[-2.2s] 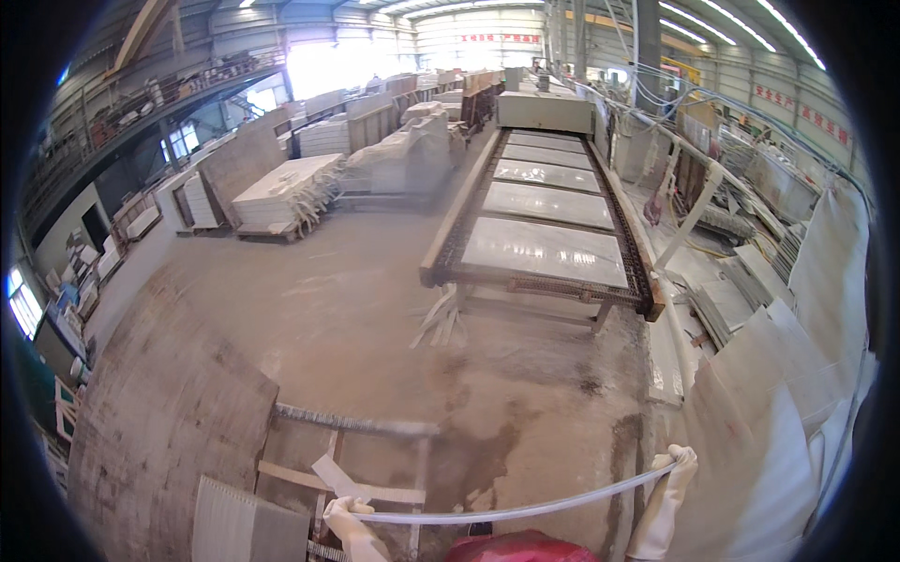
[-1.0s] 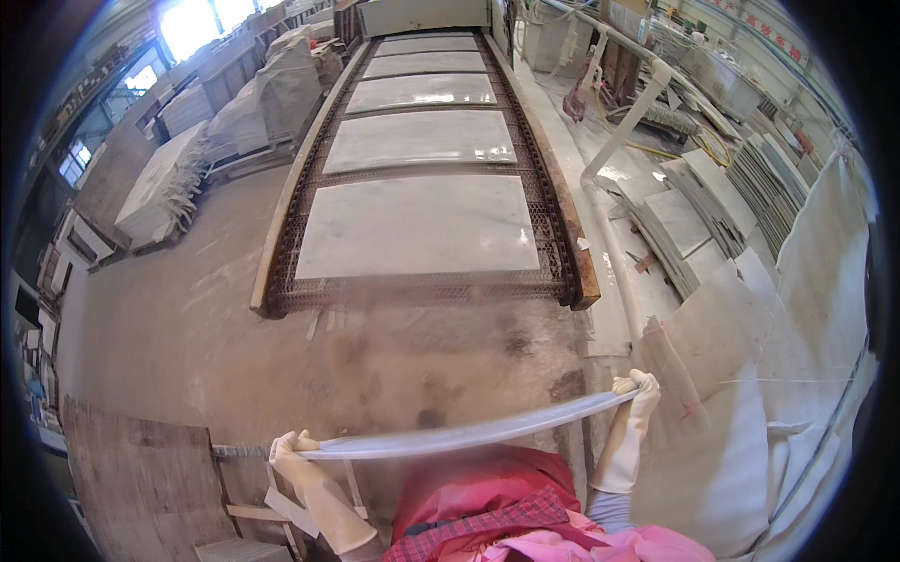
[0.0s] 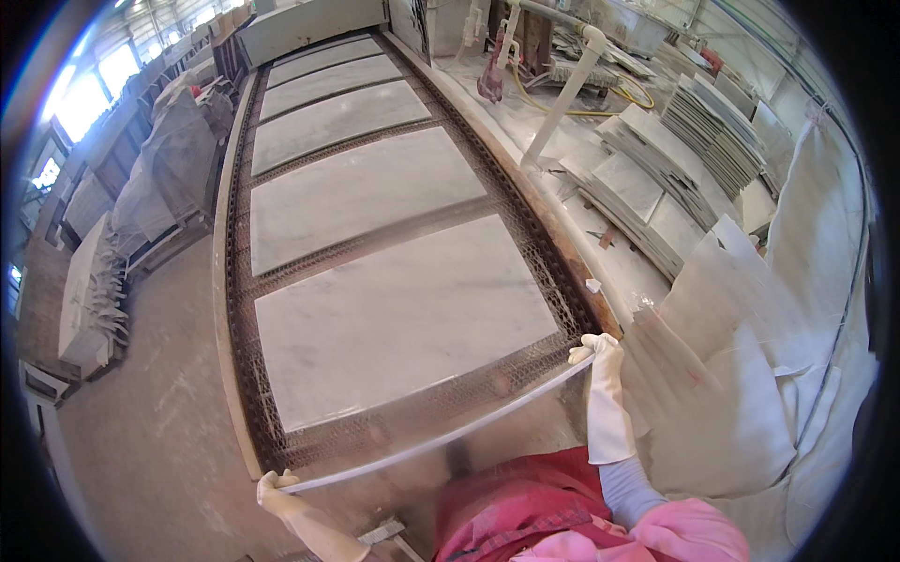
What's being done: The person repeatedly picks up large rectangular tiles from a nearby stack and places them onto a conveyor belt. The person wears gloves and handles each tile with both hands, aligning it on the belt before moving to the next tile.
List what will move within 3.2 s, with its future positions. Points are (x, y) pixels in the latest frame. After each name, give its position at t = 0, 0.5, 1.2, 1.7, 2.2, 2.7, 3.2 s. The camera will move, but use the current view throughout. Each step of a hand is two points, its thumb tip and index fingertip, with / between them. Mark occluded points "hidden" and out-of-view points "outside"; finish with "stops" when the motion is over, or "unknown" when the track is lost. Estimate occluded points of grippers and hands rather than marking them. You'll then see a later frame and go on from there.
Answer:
white marble tile: (450, 440) (431, 424) (423, 423) (427, 414) (430, 400) (429, 399) (437, 412)
left hand: (270, 475)/(273, 475) (266, 435)/(278, 439) (256, 416)/(267, 413) (319, 488)/(335, 487) (319, 477)/(335, 484) (309, 471)/(327, 480) (317, 486)/(331, 491)
right hand: (588, 340)/(588, 348) (573, 307)/(569, 321) (539, 291)/(543, 287) (538, 275)/(541, 276) (612, 342)/(604, 349) (569, 349)/(563, 362) unknown

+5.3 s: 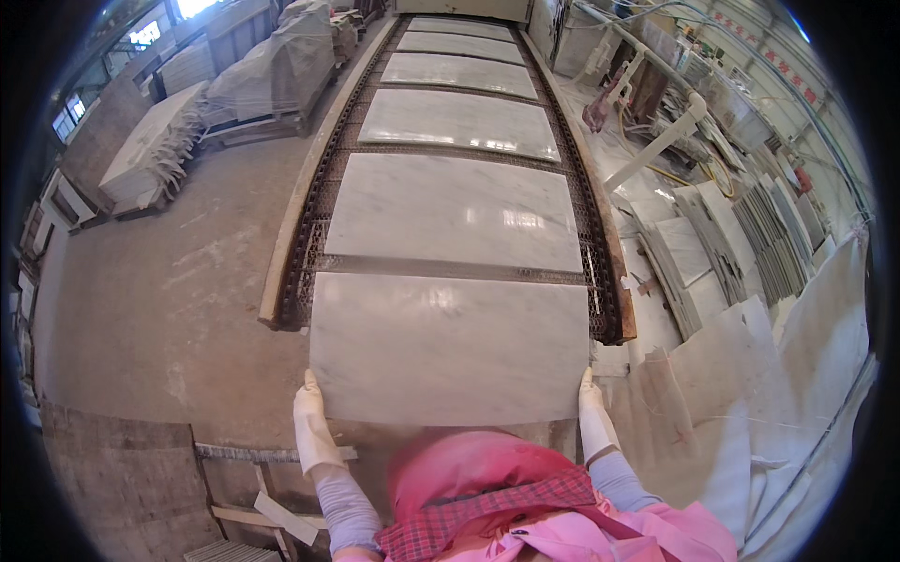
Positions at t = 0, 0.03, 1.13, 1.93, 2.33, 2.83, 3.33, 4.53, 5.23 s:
white marble tile: (449, 350) (449, 349) (450, 346) (452, 343) (452, 343) (450, 341) (452, 338) (454, 330) (451, 325)
left hand: (308, 369)/(315, 387) (307, 368)/(315, 387) (298, 362)/(306, 383) (299, 357)/(308, 371) (299, 360)/(307, 374) (304, 358)/(309, 373) (307, 355)/(309, 371) (304, 348)/(310, 363) (310, 346)/(314, 362)
right hand: (589, 366)/(581, 386) (589, 365)/(581, 385) (587, 368)/(580, 385) (586, 364)/(580, 380) (587, 363)/(582, 377) (589, 362)/(584, 377) (588, 358)/(583, 374) (583, 352)/(579, 368) (586, 348)/(581, 365)

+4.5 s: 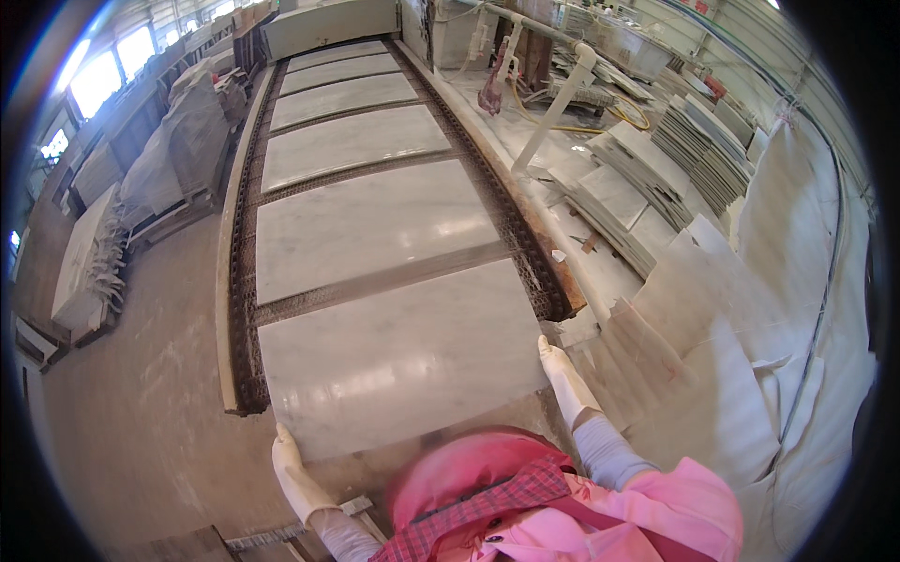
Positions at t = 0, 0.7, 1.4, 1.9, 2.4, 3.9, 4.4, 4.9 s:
white marble tile: (405, 361) (394, 358) (395, 354) (401, 347) (400, 344) (388, 333) stops
left hand: (278, 423)/(289, 434) (281, 420)/(292, 432) (278, 415)/(288, 428) (275, 412)/(287, 425) (271, 409)/(284, 421) (339, 522)/(362, 520) outside (376, 545)/(380, 545)
right hand: (540, 336)/(544, 351) (543, 330)/(545, 346) (540, 327)/(545, 343) (537, 325)/(541, 342) (531, 324)/(538, 340) (554, 383)/(556, 400) (541, 402)/(543, 409) (580, 421)/(578, 419)

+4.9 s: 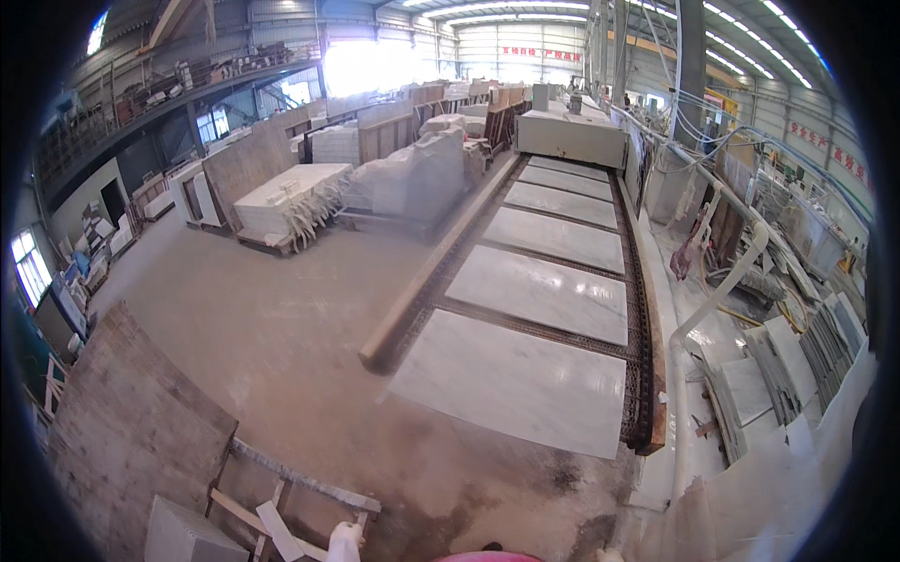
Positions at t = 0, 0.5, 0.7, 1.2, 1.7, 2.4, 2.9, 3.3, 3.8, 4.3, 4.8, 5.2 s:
left hand: (355, 529)/(356, 532) (359, 557)/(357, 560) (353, 555)/(352, 558) (345, 557)/(346, 560) outside outside outside outside outside outside outside outside
right hand: (597, 561)/(596, 560) (585, 553)/(583, 552) (579, 552)/(579, 551) (569, 554)/(570, 553) (570, 556)/(575, 555) (542, 549)/(547, 540) (577, 541)/(580, 539) outside outside outside outside outside

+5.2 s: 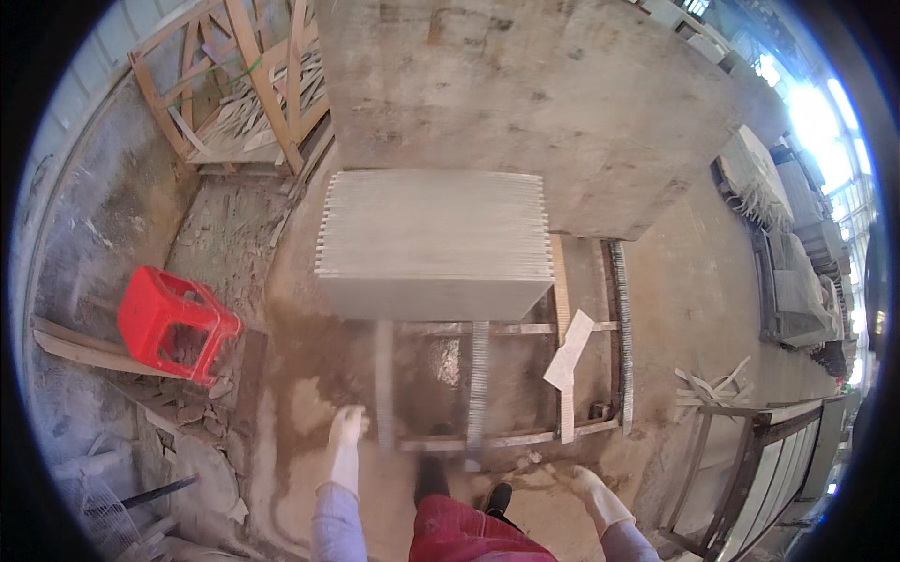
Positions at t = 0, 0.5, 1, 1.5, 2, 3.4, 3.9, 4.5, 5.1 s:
white marble tile: (433, 298) (433, 298) (433, 304) (441, 331) (458, 439) outside (698, 537) (706, 532) (713, 519)
left hand: (354, 408)/(360, 409) (323, 286)/(303, 289) (321, 273)/(305, 279) (320, 323)/(323, 314) (335, 406)/(339, 410) (676, 459)/(671, 466) (740, 437)/(738, 441) (755, 438)/(754, 440) (764, 432)/(761, 434)
right hand: (556, 477)/(557, 476) (545, 335)/(556, 321) (551, 297)/(564, 288) (547, 324)/(541, 317) (579, 433)/(571, 440) outside outside outside outside

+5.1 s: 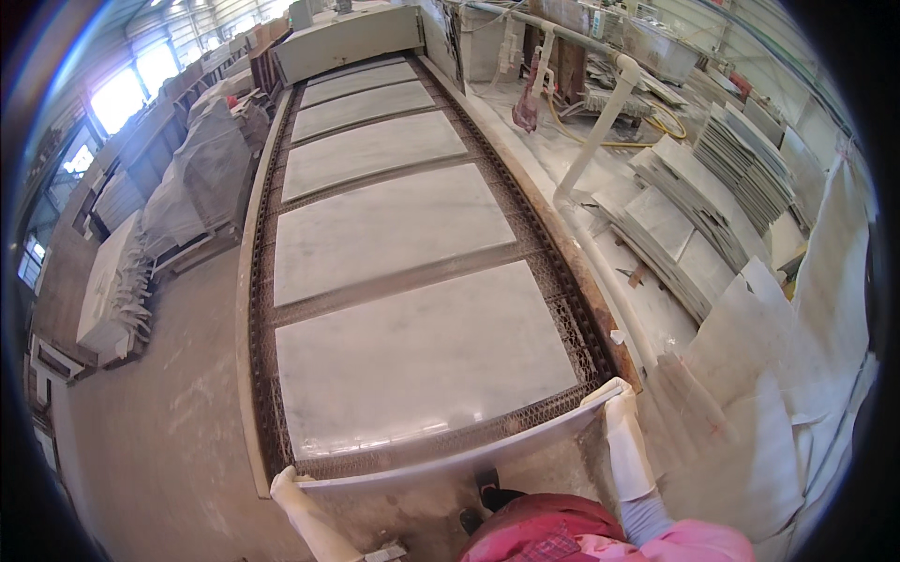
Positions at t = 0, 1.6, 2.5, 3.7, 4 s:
white marble tile: (464, 461) (445, 453) (452, 435) (454, 459) (452, 467)
left hand: (289, 470)/(295, 474) (331, 509)/(350, 513) (331, 497)/(343, 503) (335, 517)/(343, 524) (333, 517)/(342, 524)
right hand: (602, 402)/(599, 396) (601, 332)/(594, 330) unknown

